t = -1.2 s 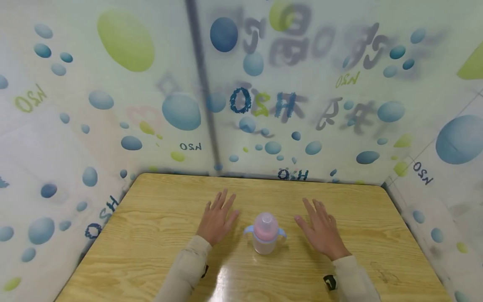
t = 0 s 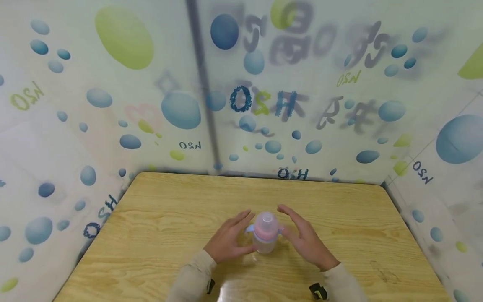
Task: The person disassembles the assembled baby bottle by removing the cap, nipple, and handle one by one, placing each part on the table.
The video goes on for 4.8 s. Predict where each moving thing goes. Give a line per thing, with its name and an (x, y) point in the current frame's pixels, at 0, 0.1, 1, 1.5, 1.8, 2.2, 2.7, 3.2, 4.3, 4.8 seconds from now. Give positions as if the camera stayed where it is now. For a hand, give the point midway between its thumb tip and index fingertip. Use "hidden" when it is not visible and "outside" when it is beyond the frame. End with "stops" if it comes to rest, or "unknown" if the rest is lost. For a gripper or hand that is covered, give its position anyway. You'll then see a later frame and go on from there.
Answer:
clear baby bottle body: (265, 244) (265, 244) (264, 243) (265, 241) (265, 241) (266, 240) (266, 240) (266, 240) (262, 236) (259, 234)
clear dome bottle cap: (266, 221) (266, 221) (267, 220) (269, 218) (270, 218) (272, 217) (272, 217) (273, 216) (284, 205) (295, 203)
pink collar with nipple: (266, 227) (266, 227) (266, 225) (268, 223) (268, 223) (271, 222) (271, 222) (271, 221) (267, 218) (264, 216)
light blue handle ring: (265, 233) (265, 233) (265, 231) (267, 229) (267, 228) (268, 228) (268, 229) (268, 228) (264, 225) (262, 223)
left hand: (252, 231) (254, 232) (262, 231) (262, 230) (263, 230) (264, 229) (265, 229) (265, 230) (262, 227) (259, 225)
right hand: (275, 214) (271, 217) (262, 221) (263, 218) (263, 218) (266, 217) (266, 218) (268, 217) (280, 205) (290, 203)

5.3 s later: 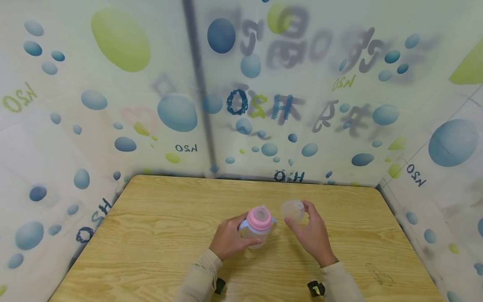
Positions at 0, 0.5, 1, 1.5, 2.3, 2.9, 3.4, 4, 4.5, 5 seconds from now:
clear dome bottle cap: (293, 211) (291, 216) (290, 221) (288, 226) (287, 231) (287, 232) (285, 234) (285, 234) hidden hidden
right hand: (289, 209) (288, 214) (286, 219) (284, 226) (283, 230) (283, 231) (283, 225) (277, 211) (261, 218) (261, 219)

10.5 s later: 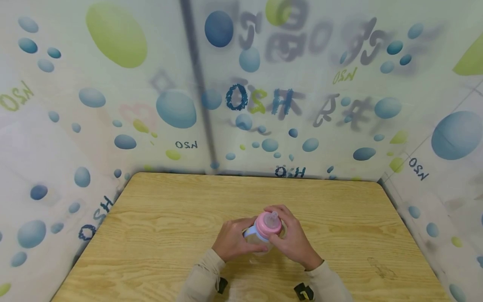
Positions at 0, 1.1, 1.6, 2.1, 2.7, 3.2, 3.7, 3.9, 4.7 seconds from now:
pink collar with nipple: (269, 222) (270, 221) (270, 221) (270, 222) (271, 222) (272, 221) (278, 218) (282, 216) (302, 211)
right hand: (262, 222) (260, 219) (259, 220) (259, 220) (260, 220) (262, 219) (269, 215) (273, 212) (294, 208)

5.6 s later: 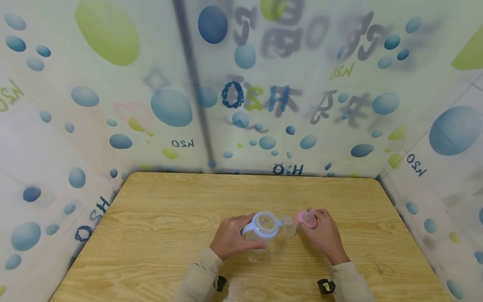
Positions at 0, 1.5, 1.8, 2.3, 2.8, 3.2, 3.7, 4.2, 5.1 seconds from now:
pink collar with nipple: (306, 220) (307, 228) stops
light blue handle ring: (265, 224) (266, 224) (266, 224) (266, 224) (266, 224) (266, 224) (265, 223) (266, 222) (277, 212)
right hand: (300, 216) (299, 226) (299, 227) (295, 213) (278, 217) (274, 221) (274, 221) (276, 219) (289, 211)

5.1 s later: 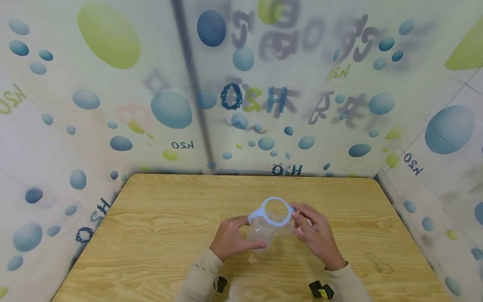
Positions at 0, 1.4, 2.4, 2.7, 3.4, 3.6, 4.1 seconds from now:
light blue handle ring: (276, 211) (297, 196) (303, 199) (304, 199) (306, 204) (307, 205) (310, 207)
right hand: (288, 210) (306, 202) (312, 204) (314, 206) (314, 211) (315, 211) (317, 213)

